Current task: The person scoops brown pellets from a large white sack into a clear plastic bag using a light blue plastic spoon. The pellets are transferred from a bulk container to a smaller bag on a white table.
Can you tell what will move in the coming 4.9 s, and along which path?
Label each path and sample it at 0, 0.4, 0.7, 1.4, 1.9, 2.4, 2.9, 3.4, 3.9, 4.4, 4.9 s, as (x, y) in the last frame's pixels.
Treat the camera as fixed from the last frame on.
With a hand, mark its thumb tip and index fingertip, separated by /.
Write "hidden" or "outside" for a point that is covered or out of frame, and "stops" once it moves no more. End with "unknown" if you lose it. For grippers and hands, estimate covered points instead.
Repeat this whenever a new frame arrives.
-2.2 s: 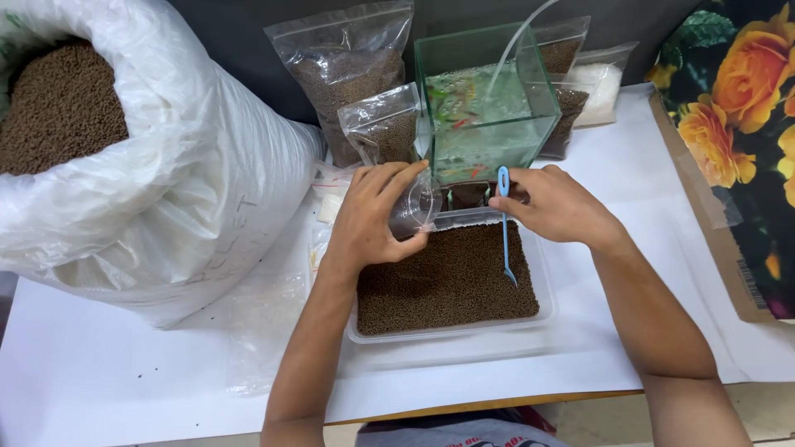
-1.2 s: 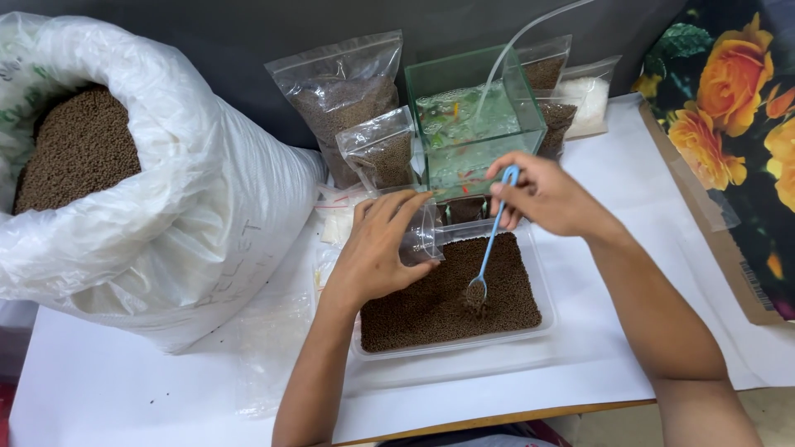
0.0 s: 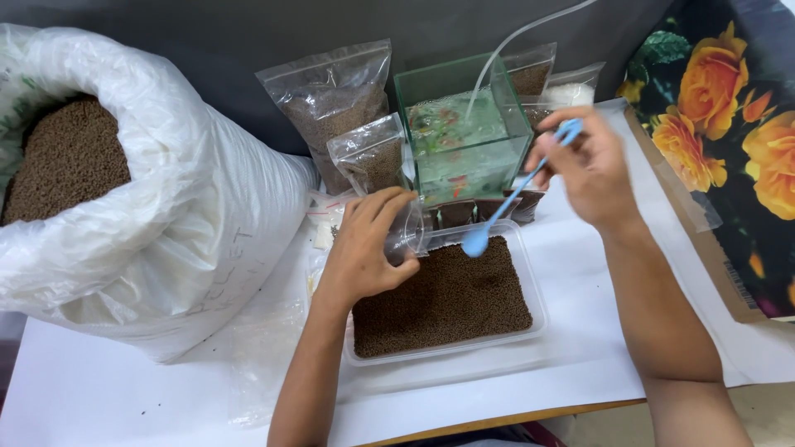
light blue plastic spoon: (519, 189) (463, 259) (475, 252) (515, 186) (496, 182) (463, 241) (480, 251) (501, 185) (498, 172) (459, 259) (479, 238)
left hand: (412, 259)/(416, 196) (407, 245)/(415, 200) (413, 254)/(419, 203) (436, 268)/(428, 191) (439, 275)/(433, 192) (437, 276)/(435, 192) (429, 271)/(433, 202) (424, 269)/(426, 192) (425, 271)/(423, 190) (425, 284)/(422, 198) (420, 285)/(410, 192)
right hand: (543, 137)/(543, 123) (455, 232)/(448, 227) (474, 209)/(464, 201) (543, 135)/(545, 121) (532, 148)/(539, 126) (466, 204)/(462, 202) (479, 207)/(469, 196) (528, 140)/(531, 129) (535, 134)/(538, 123) (452, 230)/(448, 230) (482, 187)/(478, 176)

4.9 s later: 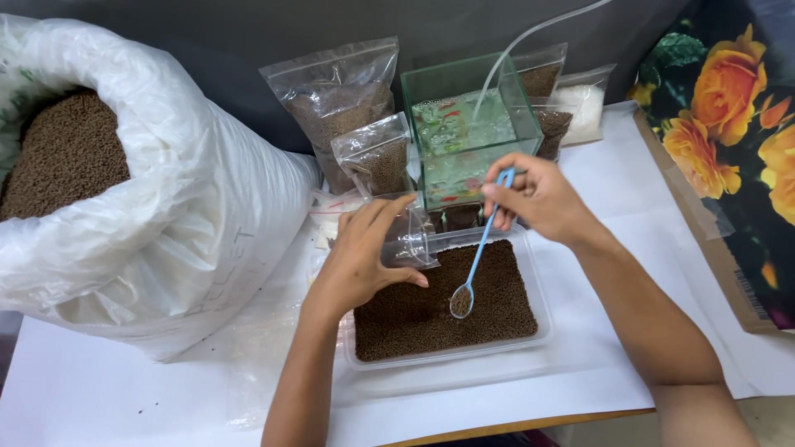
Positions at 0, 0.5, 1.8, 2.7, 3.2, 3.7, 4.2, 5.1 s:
light blue plastic spoon: (483, 243) (498, 194) (510, 190) (482, 270) (508, 234) (486, 204) (469, 239) (516, 201)
small clear plastic bag: (407, 237) (409, 248) (409, 243) (414, 247) stops
left hand: (423, 290)/(414, 196) (426, 305)/(420, 205) (416, 292)/(422, 203) (428, 295)/(427, 212) stops
right hand: (487, 192)/(483, 180) (528, 145)/(536, 134) (546, 146)/(556, 132) (471, 240)/(463, 238) (520, 173)/(511, 157) (508, 181)/(507, 149) (474, 207)/(470, 195) (536, 154)/(541, 134)

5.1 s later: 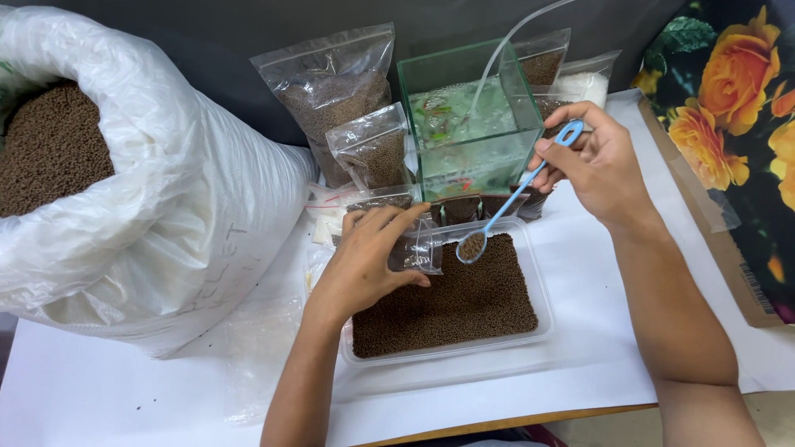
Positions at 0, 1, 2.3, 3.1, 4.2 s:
light blue plastic spoon: (518, 192) (527, 192) (496, 195) (514, 185) (486, 245)
left hand: (420, 287)/(427, 208) (436, 275)/(429, 194) (427, 290)/(435, 202) (422, 276)/(422, 197) (423, 276)/(424, 195)
right hand: (539, 144)/(544, 123) (541, 153)/(551, 132) (512, 172)/(513, 138) (531, 153)/(539, 118) (491, 199)/(476, 191)

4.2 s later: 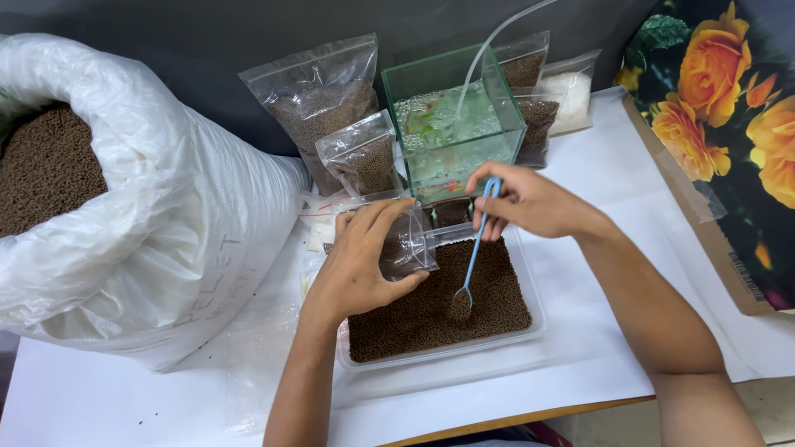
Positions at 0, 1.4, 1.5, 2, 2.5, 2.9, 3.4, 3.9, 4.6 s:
light blue plastic spoon: (477, 247) (508, 191) (492, 207) (467, 256) (502, 198) (476, 193) (491, 195) (503, 188) (478, 251)
left hand: (416, 280)/(413, 201) (419, 287)/(416, 204) (422, 285)/(416, 203) (425, 284)/(420, 203) (425, 285)/(419, 202) (431, 289)/(424, 203) (429, 289)/(426, 205) (423, 283)/(420, 209) (402, 278)/(406, 224)
right hand: (480, 202)/(465, 194) (525, 143)/(526, 119) (498, 166)/(492, 149) (469, 211)/(458, 204) (523, 147)/(521, 124) (500, 171)/(501, 135) (517, 173)/(518, 139) (535, 149)/(540, 115) (477, 204)/(465, 202)

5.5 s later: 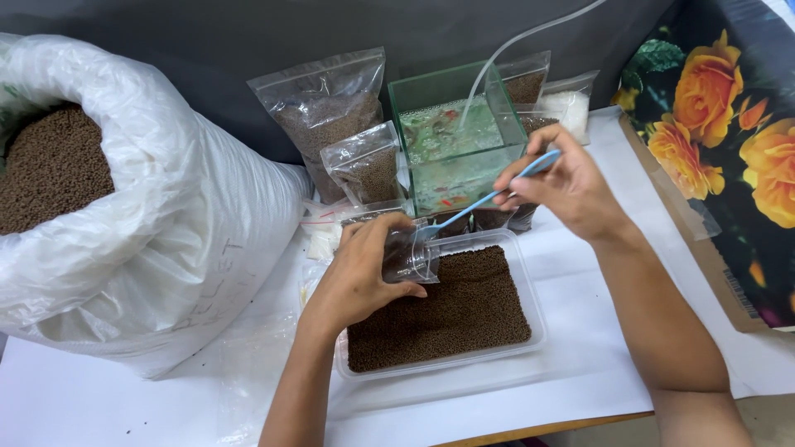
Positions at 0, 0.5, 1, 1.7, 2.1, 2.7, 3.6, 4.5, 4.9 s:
light blue plastic spoon: (488, 197) (494, 222) (472, 268) (476, 204) (492, 229) (498, 238) (488, 245) (493, 211) (472, 205)
small clear plastic bag: (407, 255) (388, 236) (377, 235) (404, 257) stops
left hand: (414, 303)/(410, 226) (424, 284)/(384, 200) (414, 269)/(372, 187) (414, 296)/(418, 207) (413, 296)/(418, 206) (413, 296)/(419, 212) (415, 296)/(420, 207) (417, 299)/(424, 211) (421, 294)/(425, 210)
right hand: (516, 186)/(528, 152) (508, 177)/(500, 164) (473, 231)/(457, 219) (500, 193)/(496, 160) (497, 195)/(486, 188) (507, 190)/(497, 168) (484, 209)/(474, 207) (515, 157)/(508, 142) (487, 184)/(486, 151)

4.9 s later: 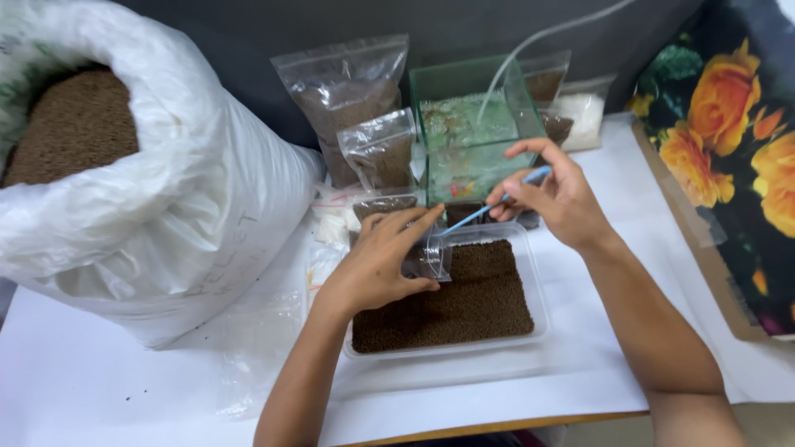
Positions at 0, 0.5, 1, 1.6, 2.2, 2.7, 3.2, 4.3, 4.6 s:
light blue plastic spoon: (489, 206) (527, 195) (489, 228) (499, 235) (508, 198) (484, 259) (486, 255) (503, 247) (488, 227)
left hand: (432, 292)/(441, 208) (431, 291)/(440, 206) (428, 284)/(439, 206) (436, 286)/(434, 197) (435, 284)/(440, 202) (412, 275)/(419, 213) (421, 277)/(429, 225) (430, 308)/(439, 236) (433, 309)/(440, 229)
right hand: (506, 186)/(506, 153) (564, 151)/(562, 125) (499, 190)/(487, 186) (518, 183)/(507, 166) (542, 183)/(544, 150) (482, 236)/(473, 234) (486, 224)/(479, 231) (531, 193)/(523, 206) (520, 199)/(506, 210)

